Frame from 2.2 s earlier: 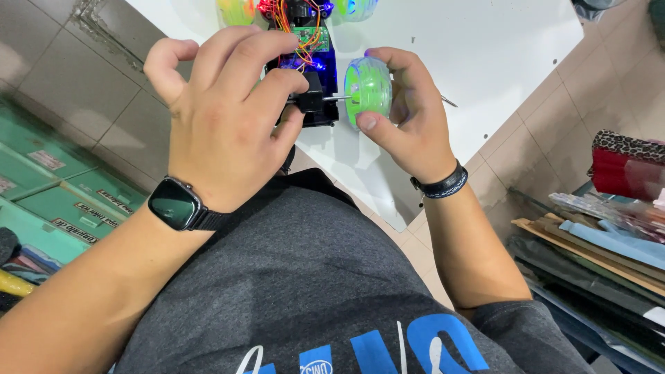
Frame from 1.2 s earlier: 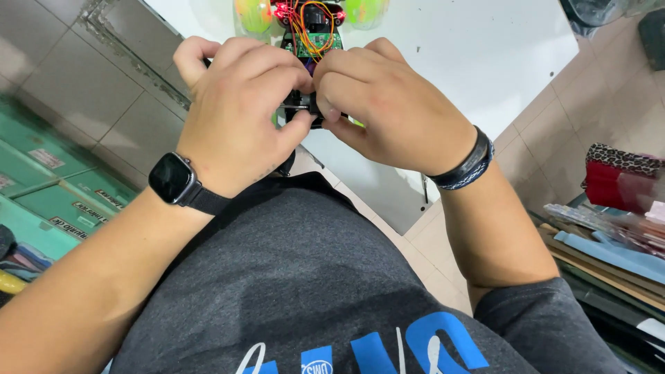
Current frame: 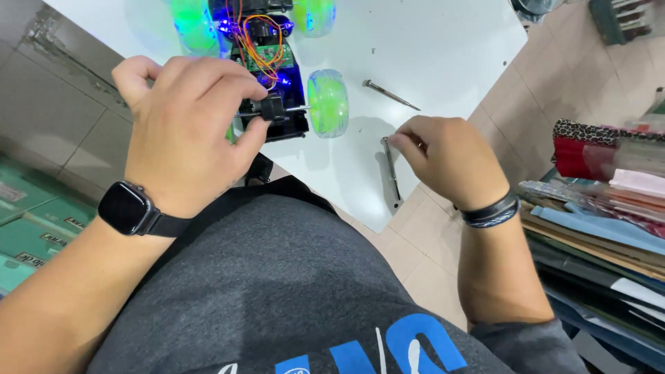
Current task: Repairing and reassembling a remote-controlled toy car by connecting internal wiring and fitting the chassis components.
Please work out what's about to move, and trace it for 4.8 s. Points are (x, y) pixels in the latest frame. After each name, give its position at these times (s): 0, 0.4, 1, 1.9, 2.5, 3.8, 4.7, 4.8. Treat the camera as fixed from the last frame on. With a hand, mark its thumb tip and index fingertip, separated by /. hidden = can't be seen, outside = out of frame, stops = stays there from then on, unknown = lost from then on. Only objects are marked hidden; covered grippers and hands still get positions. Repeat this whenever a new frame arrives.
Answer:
toy car axle with black gearbox and two green wheels: (271, 108) (272, 106) (263, 90) (262, 89) (261, 86) (264, 92) (280, 100) (280, 100)
left hand: (255, 109)/(258, 100) (263, 112)/(260, 101) (264, 109)/(251, 83) (263, 102)/(250, 83) (264, 99)/(251, 80) (266, 107)/(254, 85) (279, 125)/(261, 88) (281, 142)/(256, 81)
right hand: (396, 138)/(401, 152) (383, 160)/(387, 165) (363, 127)/(357, 133) (366, 59)/(360, 58) (357, 46)/(354, 44) (398, 10)/(408, 28) (364, 111)/(366, 65) (360, 116)/(357, 63)

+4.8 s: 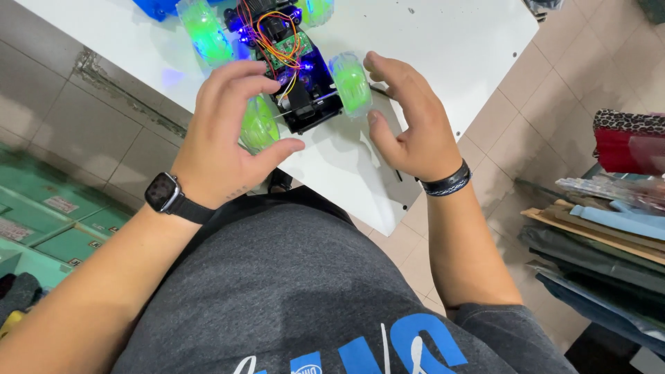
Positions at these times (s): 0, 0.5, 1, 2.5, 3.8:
toy car axle with black gearbox and two green wheels: (299, 100) (299, 100) (294, 92) (300, 84) (299, 102)
left hand: (301, 143)/(275, 85) (271, 154)/(247, 82) (259, 132)/(241, 78) (217, 64)/(248, 70) (287, 133)/(248, 65)
right hand: (377, 113)/(371, 60) (360, 113)/(360, 52) (337, 102)/(351, 36) (319, 94)/(301, 48) (311, 101)/(305, 77)

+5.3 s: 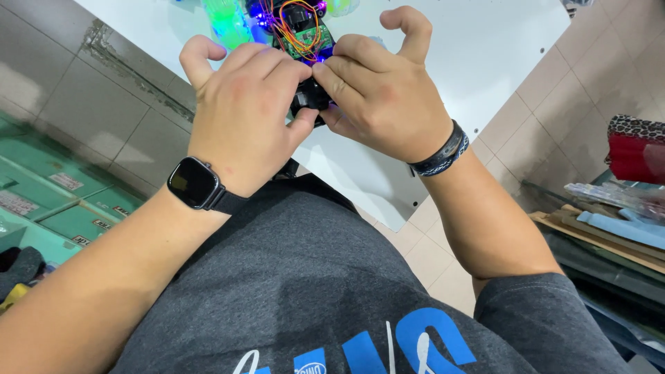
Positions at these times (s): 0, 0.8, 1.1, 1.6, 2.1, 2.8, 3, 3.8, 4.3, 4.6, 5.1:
toy car axle with black gearbox and two green wheels: (311, 93) (315, 95) (312, 94) (312, 94) (314, 93) (322, 89) (323, 87) (324, 87) (322, 89) (320, 88) (317, 87)
silver precision screwdriver: (408, 166) (408, 166) (408, 166) (408, 166) (408, 166) (404, 148) (410, 125) (381, 116) (355, 132) (345, 148) (337, 151)
left hand: (307, 103)/(304, 83) (309, 103)/(306, 86) (309, 107)/(307, 83) (314, 108)/(305, 79) (312, 105)/(298, 74) (315, 99)/(312, 68) (316, 96)/(307, 69) (317, 97)/(307, 72) (318, 100)/(301, 90) (315, 97)/(288, 100) (316, 101)/(290, 95)
right hand: (321, 84)/(318, 64) (319, 91)/(323, 64) (321, 86)/(322, 65) (318, 92)/(320, 66) (324, 120)/(328, 61) (404, 153)/(403, 149) (415, 121)/(412, 120) (378, 122)/(388, 113) (345, 133)/(358, 130) (332, 139)/(337, 131) (346, 132)/(319, 128)

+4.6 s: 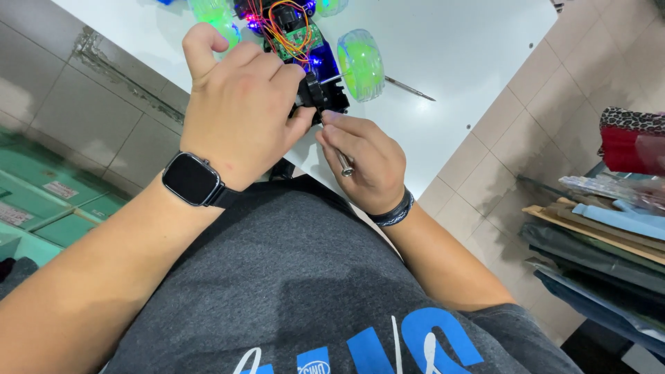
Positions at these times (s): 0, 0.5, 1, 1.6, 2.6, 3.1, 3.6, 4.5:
silver precision screwdriver: (337, 149) (328, 152) (336, 140) (317, 155) (325, 145) (349, 135) (352, 128) (336, 144)
left hand: (306, 98)/(278, 102) (307, 102)/(281, 97) (305, 98)/(279, 99) (307, 104)/(281, 95) (307, 105)/(296, 86) (303, 94)/(285, 90) (299, 100)/(283, 89) (300, 100)/(282, 79)
right hand: (323, 139)/(327, 132) (337, 132)/(310, 129) (320, 130)/(322, 119) (315, 145)/(302, 134) (328, 129)/(313, 123) (333, 119)/(328, 116) (332, 116)/(334, 116) (321, 118)/(320, 118)

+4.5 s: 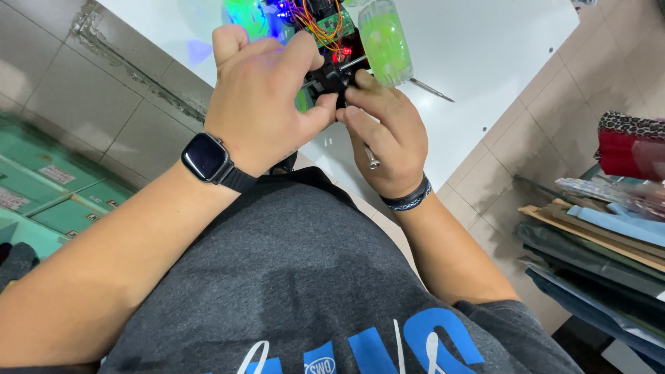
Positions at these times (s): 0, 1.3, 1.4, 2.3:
silver precision screwdriver: (362, 138) (352, 138) (349, 141) (357, 153)
right hand: (346, 111)/(348, 112) (352, 116)/(342, 114) (351, 117)/(338, 114) (347, 124)/(341, 123)

